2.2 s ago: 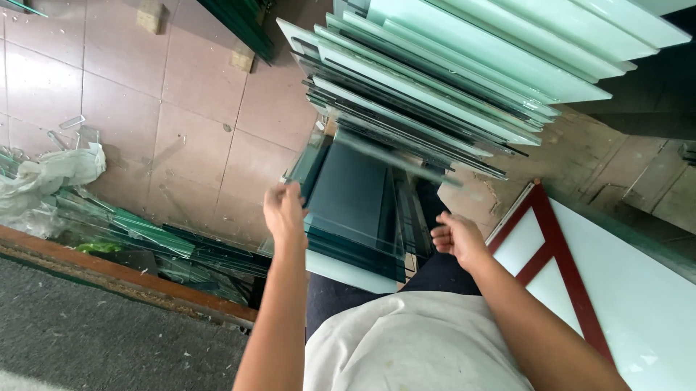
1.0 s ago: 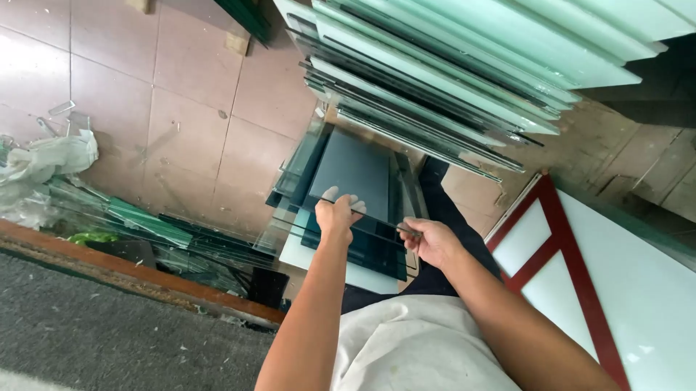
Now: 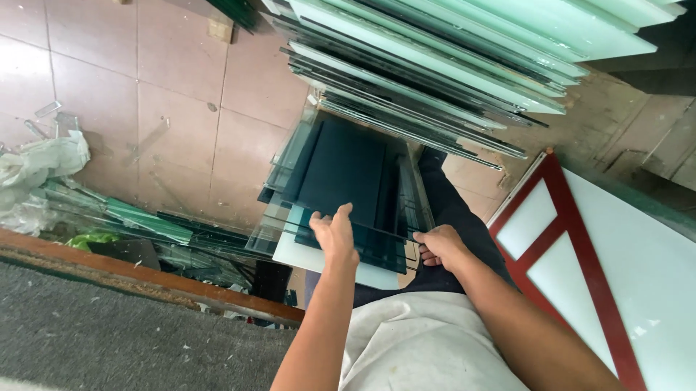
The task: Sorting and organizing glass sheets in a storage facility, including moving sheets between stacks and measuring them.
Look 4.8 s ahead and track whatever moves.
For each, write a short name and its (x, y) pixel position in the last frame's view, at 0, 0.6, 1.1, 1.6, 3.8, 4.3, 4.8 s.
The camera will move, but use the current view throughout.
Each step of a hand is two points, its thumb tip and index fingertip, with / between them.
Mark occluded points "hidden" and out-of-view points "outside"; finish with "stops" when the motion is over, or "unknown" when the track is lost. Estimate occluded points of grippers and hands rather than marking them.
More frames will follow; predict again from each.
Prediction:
smoky tinted glass sheet: (353, 185) (364, 164) (418, 139) (418, 139) hidden hidden hidden
tinted glass sheet: hidden (340, 182) (351, 169) (351, 164) hidden hidden hidden
left hand: (352, 203)/(316, 215) (338, 160)/(314, 164) (330, 181)/(309, 178) (336, 176)/(315, 171) unknown
right hand: (418, 231)/(426, 237) (432, 204)/(424, 209) (423, 214)/(423, 206) (425, 208)/(425, 203) unknown

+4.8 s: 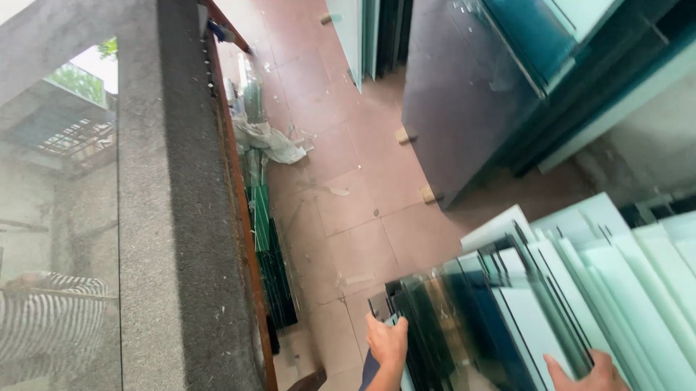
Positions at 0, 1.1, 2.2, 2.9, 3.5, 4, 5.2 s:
wide clear greenish glass sheet: hidden (456, 332) (457, 344) (444, 348) (446, 344) (461, 340) (498, 347)
left hand: (401, 319)/(368, 316) (460, 366)/(426, 347) (458, 338)/(421, 334) (441, 327)/(426, 316) (440, 330)/(430, 315) (462, 325)/(442, 309) (389, 307)/(374, 293)
right hand: (546, 358)/(594, 354) (594, 388)/(618, 387) outside outside outside outside outside

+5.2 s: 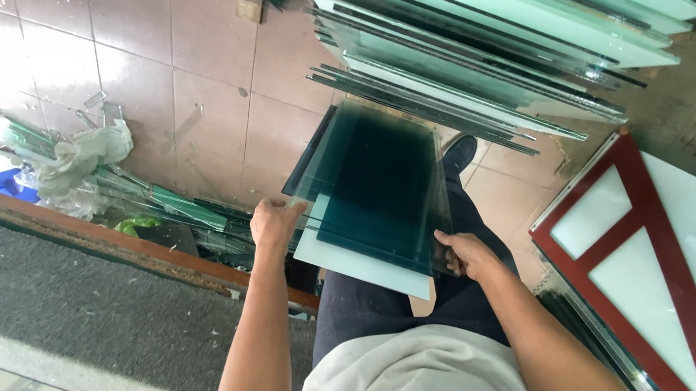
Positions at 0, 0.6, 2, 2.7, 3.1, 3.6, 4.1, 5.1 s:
green tinted glass sheet: (375, 190) (376, 192) (390, 171) (386, 167) (388, 165) (419, 126) hidden hidden
dark teal glass sheets: (377, 185) (377, 185) (377, 185) (377, 185) (377, 185) (377, 185) (375, 157) (379, 153)
left hand: (301, 202)/(281, 204) (337, 234)/(258, 217) (350, 179)/(333, 199) (354, 183)/(329, 179) (352, 166)/(329, 160) (336, 197)/(325, 192) (367, 191)/(343, 209) (353, 171)/(331, 184)
right hand: (436, 234)/(443, 246) (441, 232)/(445, 245) (456, 199)/(462, 208) (453, 199)/(452, 198) (460, 195)/(459, 195) (457, 219)/(460, 222) (425, 201)/(442, 207) (429, 181)/(448, 189)

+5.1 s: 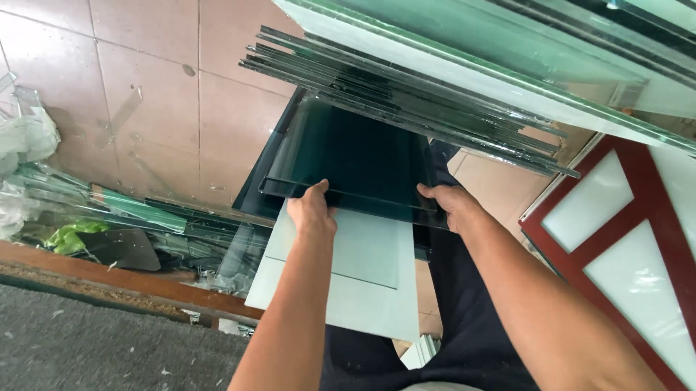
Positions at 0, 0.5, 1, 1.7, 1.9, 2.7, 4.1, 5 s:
dark teal glass sheets: (357, 161) (366, 141) (407, 114) (407, 114) (407, 114) hidden hidden hidden
white glass sheet: (348, 266) (348, 266) (347, 222) (357, 214) (365, 205) (377, 175) (407, 159) (407, 159)
black glass sheet: (261, 179) (261, 179) (261, 179) (261, 179) (261, 179) (261, 179) (339, 173) (348, 171)
left hand: (325, 180)/(299, 195) (334, 155)/(307, 151) (267, 236)/(250, 222) (299, 227)/(276, 207) (306, 196)/(284, 192) (232, 153)/(257, 161) (302, 177)/(281, 198) (311, 178)/(287, 168)
right hand: (419, 187)/(440, 194) (482, 162)/(458, 172) (399, 263)/(421, 262) (402, 247)/(411, 240) (414, 222)/(419, 220) (468, 199)/(452, 203) (423, 209)/(425, 209) (424, 189)/(425, 197)

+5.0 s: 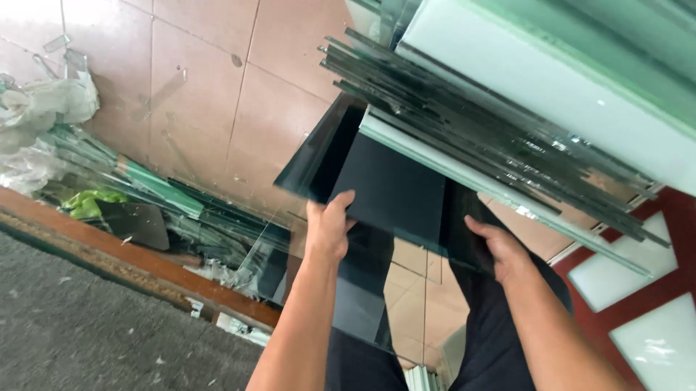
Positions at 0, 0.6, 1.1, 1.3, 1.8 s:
black glass sheet: (386, 187) (340, 103) stops
clear rectangular glass sheet: (353, 272) (353, 272) (373, 220) (368, 221) (377, 219)
left hand: (355, 189)/(329, 174) (339, 143)/(321, 131) (307, 190)/(307, 197) (309, 187)/(306, 200) (319, 183)/(309, 198)
right hand: (462, 219)/(459, 227) (516, 214)/(490, 206) (415, 233)/(417, 240) (415, 235)/(420, 239) (426, 236)/(435, 243)

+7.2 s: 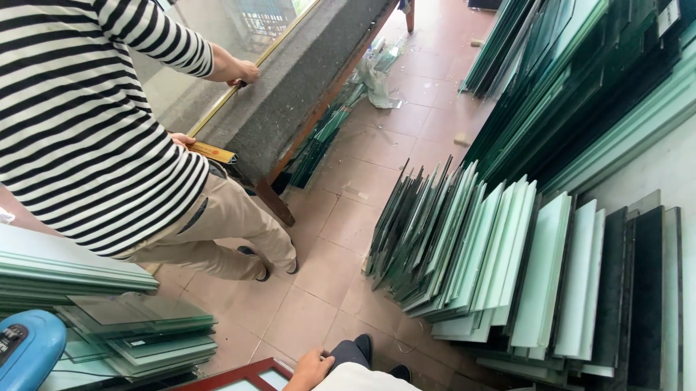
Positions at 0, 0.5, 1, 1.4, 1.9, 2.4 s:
clear rectangular glass sheet: hidden hidden outside outside outside (392, 381)
left hand: (333, 357)/(330, 359) (327, 351)/(322, 348) (322, 334)/(317, 333) (328, 315)/(330, 305) (308, 268)/(312, 263) (407, 196)/(428, 185)

